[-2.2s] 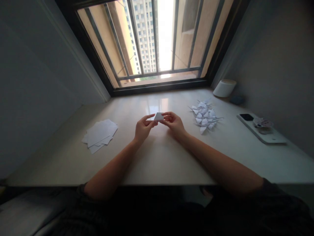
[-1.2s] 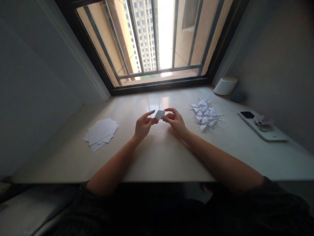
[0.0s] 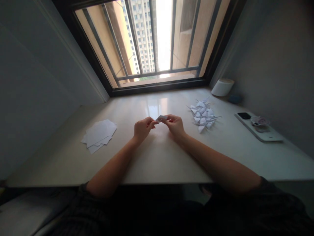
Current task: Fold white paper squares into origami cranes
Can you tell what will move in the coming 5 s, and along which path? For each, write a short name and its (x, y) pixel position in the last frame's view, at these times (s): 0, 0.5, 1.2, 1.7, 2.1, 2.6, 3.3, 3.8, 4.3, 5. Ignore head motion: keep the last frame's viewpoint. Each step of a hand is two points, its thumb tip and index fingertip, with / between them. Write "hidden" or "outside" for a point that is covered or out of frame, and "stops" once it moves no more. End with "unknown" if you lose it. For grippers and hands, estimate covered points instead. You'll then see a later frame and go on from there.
partly folded white paper crane: (161, 119) (165, 113) (160, 116) (156, 117) (156, 119) (156, 119) (155, 120) (155, 116) stops
left hand: (158, 121)/(155, 125) (155, 120)/(152, 126) (158, 122)/(155, 126) (161, 125)/(159, 126) (162, 128)/(159, 126) (153, 117)/(155, 120) (152, 117)/(153, 119) (155, 119)/(152, 112) stops
right hand: (160, 118)/(160, 119) (165, 113)/(166, 115) (160, 118)/(162, 110) (158, 120)/(158, 114) (157, 123)/(156, 116) (160, 120)/(158, 114) (156, 124)/(156, 118) (159, 119)/(158, 118) stops

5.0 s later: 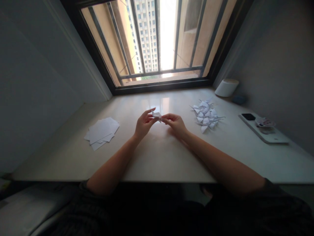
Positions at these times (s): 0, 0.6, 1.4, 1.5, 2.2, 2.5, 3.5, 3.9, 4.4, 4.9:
partly folded white paper crane: (157, 115) (162, 120) (163, 123) (163, 123) (158, 117) (156, 116) (156, 118) stops
left hand: (158, 119)/(155, 109) (162, 123)/(162, 116) (165, 125)/(162, 120) (165, 125)/(162, 121) (160, 121)/(160, 117) (159, 120)/(158, 115) (159, 122)/(157, 113) (159, 121)/(160, 115) (156, 119)/(157, 113) (156, 118)/(157, 113)
right hand: (161, 119)/(161, 118) (163, 120)/(162, 116) (162, 122)/(160, 118) (163, 122)/(159, 118) (166, 118)/(162, 112) (161, 122)/(159, 111) (162, 120)/(159, 117) (162, 120)/(158, 118) (162, 120)/(158, 116) (162, 121)/(157, 116)

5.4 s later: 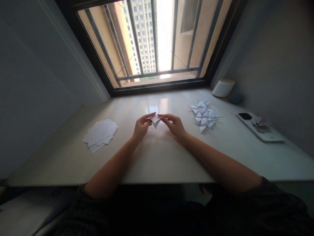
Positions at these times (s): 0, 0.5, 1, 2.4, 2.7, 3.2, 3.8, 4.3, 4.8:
partly folded white paper crane: (155, 121) (155, 121) (158, 122) (159, 123) (160, 123) (161, 119) stops
left hand: (155, 119)/(155, 113) (154, 122)/(156, 114) (158, 122)/(158, 115) (159, 122)/(159, 117) (158, 122)/(160, 117) (159, 123)/(159, 118) (157, 123)/(159, 118) stops
right hand: (161, 119)/(158, 116) (159, 121)/(157, 117) (159, 122)/(160, 117) (160, 121)/(160, 119) (160, 121)/(160, 119) (161, 118)/(161, 113) (162, 117)/(161, 112) (161, 118)/(161, 110) (161, 118)/(160, 114)

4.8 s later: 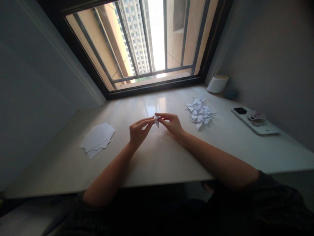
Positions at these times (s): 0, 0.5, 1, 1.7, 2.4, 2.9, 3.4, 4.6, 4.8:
right hand: (157, 118)/(155, 114) (157, 119)/(155, 116) (156, 122)/(154, 118) (155, 123)/(152, 117) (157, 120)/(157, 118) (158, 117)/(157, 116) (157, 119)/(157, 117) (155, 121)/(154, 121) (154, 121)/(154, 124)

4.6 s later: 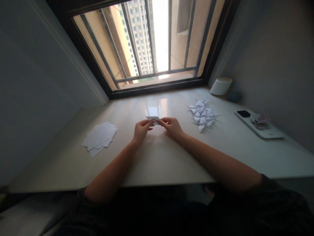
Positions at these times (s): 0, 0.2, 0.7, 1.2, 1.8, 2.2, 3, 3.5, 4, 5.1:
partly folded white paper crane: (154, 120) (154, 120) (153, 120) (153, 122) (153, 122) (154, 120) (153, 122) (152, 122) (153, 122) (157, 113)
left hand: (155, 120)/(155, 122) (155, 120)/(155, 122) (156, 121)/(156, 120) (153, 119)/(154, 119) (149, 116)/(153, 117) (152, 119)/(153, 118) (147, 116)/(149, 116) (141, 112)/(144, 114) (151, 117)/(153, 121) (151, 116)/(156, 120)
right hand: (157, 121)/(156, 121) (157, 121)/(156, 124) (156, 123)/(157, 127) (155, 124)/(155, 127) (156, 124)/(156, 127) (157, 123)/(156, 126) (156, 125)/(156, 128) (156, 124)/(156, 127) (155, 125)/(155, 128) (161, 117)/(159, 117)

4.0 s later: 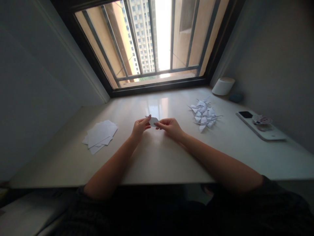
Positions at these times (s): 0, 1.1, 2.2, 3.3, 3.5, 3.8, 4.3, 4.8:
partly folded white paper crane: (154, 121) (158, 112) (154, 118) (154, 120) (152, 118) (153, 115) (152, 114) (153, 117)
left hand: (152, 116)/(154, 120) (152, 115)/(157, 119) (153, 117)/(155, 119) (153, 117)/(154, 121) (151, 116)/(153, 120) (151, 115)/(152, 111) (155, 119)/(151, 109) (154, 118)/(152, 111)
right hand: (155, 124)/(155, 127) (161, 116)/(160, 116) (159, 119)/(159, 115) (156, 125)/(155, 120) (156, 125)/(154, 121) (158, 121)/(156, 119) stops

